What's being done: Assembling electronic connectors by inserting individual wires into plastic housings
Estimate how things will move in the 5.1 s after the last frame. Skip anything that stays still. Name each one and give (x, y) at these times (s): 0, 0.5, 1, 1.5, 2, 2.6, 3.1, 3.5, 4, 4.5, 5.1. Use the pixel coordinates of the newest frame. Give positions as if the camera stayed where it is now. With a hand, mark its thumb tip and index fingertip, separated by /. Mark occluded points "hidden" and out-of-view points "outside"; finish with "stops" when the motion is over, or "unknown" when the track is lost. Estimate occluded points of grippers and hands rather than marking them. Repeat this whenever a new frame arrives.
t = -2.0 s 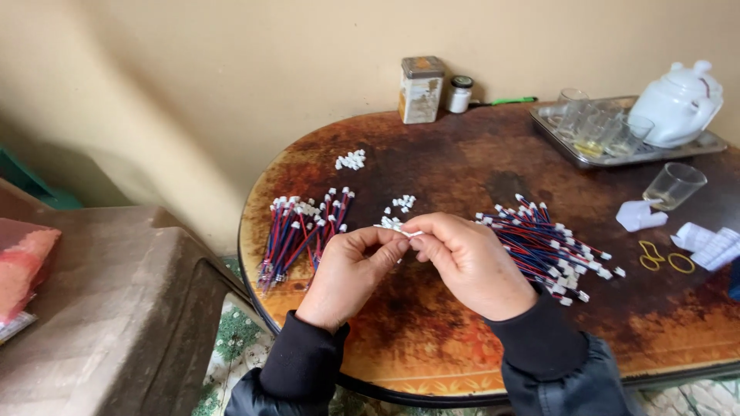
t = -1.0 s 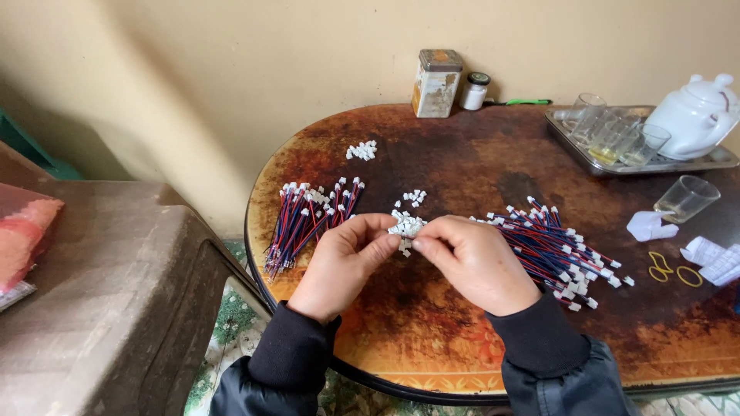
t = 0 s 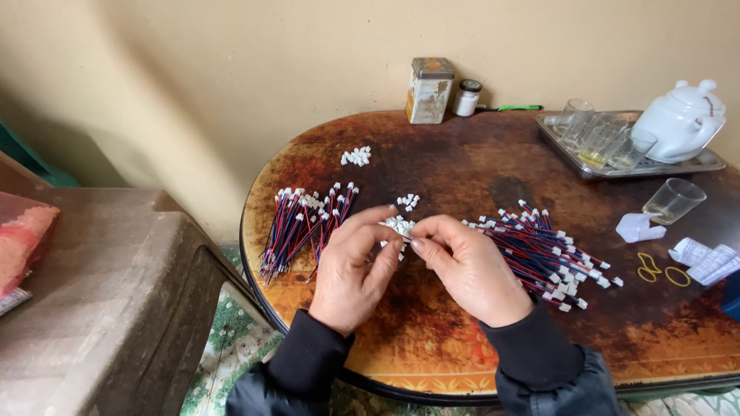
red and blue wire pair: (406, 238) (420, 262) (428, 261) (426, 264) (406, 274) (413, 277) (414, 276) (412, 279) (409, 282) (407, 268) (412, 278)
small white connector housing: hidden hidden hidden hidden (391, 241) (393, 248) (394, 250) (397, 251) (399, 256) stops
left hand: (398, 239)/(400, 241) (394, 238)/(397, 240) (400, 262)/(400, 256) (395, 244)/(394, 242) (381, 241)/(386, 234) (385, 247)/(393, 240) (387, 250)/(394, 243) (389, 251)/(398, 244) (393, 252)/(399, 247) (394, 251)/(395, 243) (396, 251)/(400, 249)
right hand: (415, 241)/(408, 240) (426, 238)/(420, 241) (440, 238)/(433, 241) (434, 240)/(428, 243) (410, 249)/(406, 251) (413, 253)/(412, 260) (414, 254)/(411, 260) (414, 256)/(411, 262) stops

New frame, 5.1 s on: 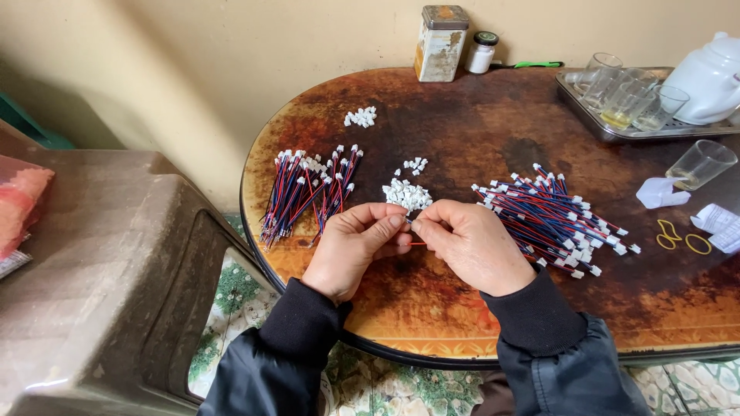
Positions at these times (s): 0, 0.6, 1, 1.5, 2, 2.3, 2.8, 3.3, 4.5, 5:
red and blue wire pair: (417, 244) (415, 241) (414, 244) (413, 243) (430, 240) (428, 243) (422, 244) (414, 232) stops
left hand: (401, 216)/(405, 214) (400, 217)/(406, 216) (400, 218)/(406, 216) (400, 217)/(406, 214) (381, 202)/(385, 202) (405, 220)/(413, 223) (400, 217)/(408, 222) stops
right hand: (421, 225)/(417, 233) (421, 226)/(418, 231) (420, 227)/(416, 232) (417, 223)/(415, 230) (437, 217)/(431, 226) (431, 220)/(427, 229) (421, 220)/(416, 233) (418, 214)/(413, 216) (420, 219)/(416, 225) (421, 221)/(416, 228)

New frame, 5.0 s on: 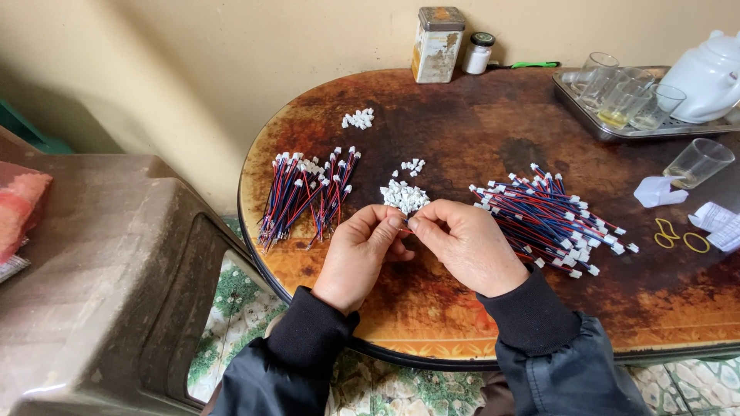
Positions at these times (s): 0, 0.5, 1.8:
right hand: (418, 222)/(413, 229) (413, 225)/(407, 230) (416, 229)/(419, 243)

